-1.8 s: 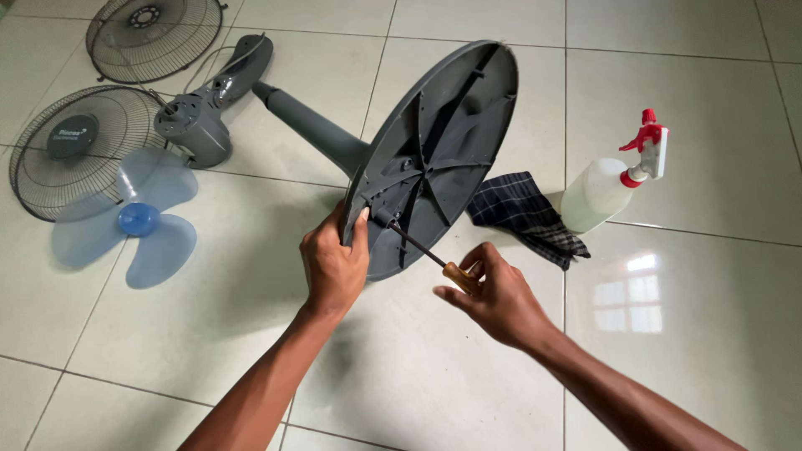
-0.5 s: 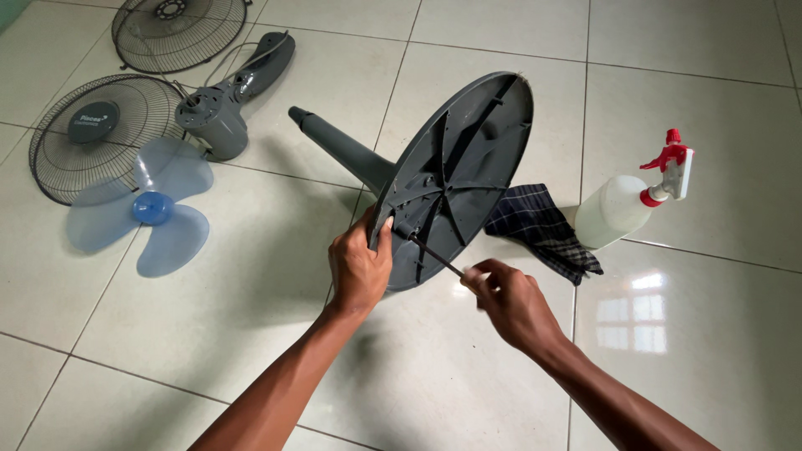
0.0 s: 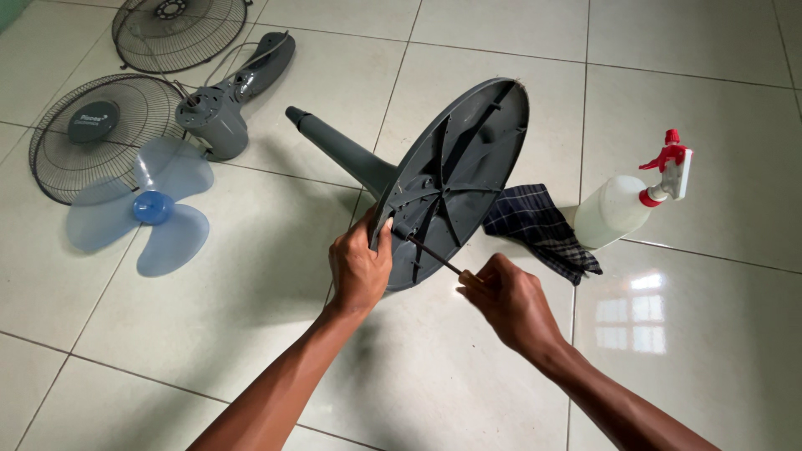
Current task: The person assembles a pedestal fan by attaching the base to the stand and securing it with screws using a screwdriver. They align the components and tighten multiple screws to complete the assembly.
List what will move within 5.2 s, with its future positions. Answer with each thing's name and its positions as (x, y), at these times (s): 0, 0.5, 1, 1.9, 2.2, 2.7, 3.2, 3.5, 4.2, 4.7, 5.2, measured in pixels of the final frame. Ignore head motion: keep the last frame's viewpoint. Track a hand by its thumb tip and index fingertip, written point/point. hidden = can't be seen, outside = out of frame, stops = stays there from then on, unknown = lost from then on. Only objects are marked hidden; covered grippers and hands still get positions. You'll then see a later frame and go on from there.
right hand: (460, 281)/(478, 285) (465, 274)/(468, 291) (467, 280)/(473, 292) (466, 274)/(469, 285) (474, 283)/(480, 273) (466, 280)/(482, 269) (465, 276)/(476, 273) (461, 276)/(471, 265) (460, 283)/(476, 282) stops

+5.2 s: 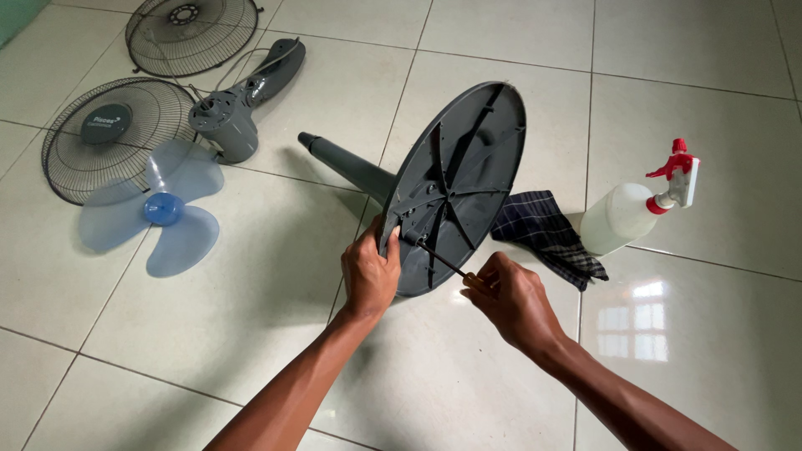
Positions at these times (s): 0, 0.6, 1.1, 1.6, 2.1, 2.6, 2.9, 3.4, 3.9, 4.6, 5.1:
screwdriver with amber handle: (462, 274) (463, 274) (462, 274) (463, 274) (463, 274) (488, 283) (519, 251) (507, 232) stops
left hand: (397, 229)/(394, 226) (398, 228)/(395, 224) (397, 228)/(396, 226) (397, 228)/(395, 225) (398, 229)/(395, 227) (395, 228)/(388, 223) (403, 231)/(389, 219) (402, 174)/(393, 172) (406, 169)/(398, 166) stops
right hand: (463, 289)/(482, 281) (467, 279)/(483, 289) (466, 278)/(481, 290) (466, 278)/(480, 289) (467, 278)/(480, 289) (498, 282)/(499, 291) (540, 272)/(528, 249) (522, 252)/(512, 228) stops

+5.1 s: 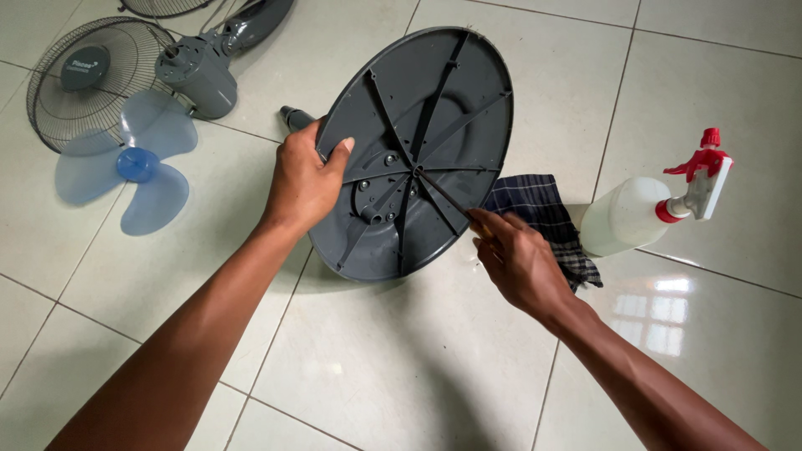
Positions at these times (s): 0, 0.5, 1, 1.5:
gray round fan base with stand pole: (410, 158) (419, 161) (427, 162) (430, 162)
screwdriver with amber handle: (469, 218) (481, 217) (487, 208) (494, 216)
left hand: (351, 141)/(346, 133) (359, 151)/(352, 149) (369, 154)/(365, 141) (368, 151)/(364, 139)
right hand: (480, 241)/(474, 210) (483, 231)/(508, 225) (515, 228)/(510, 207) (499, 233)/(507, 217)

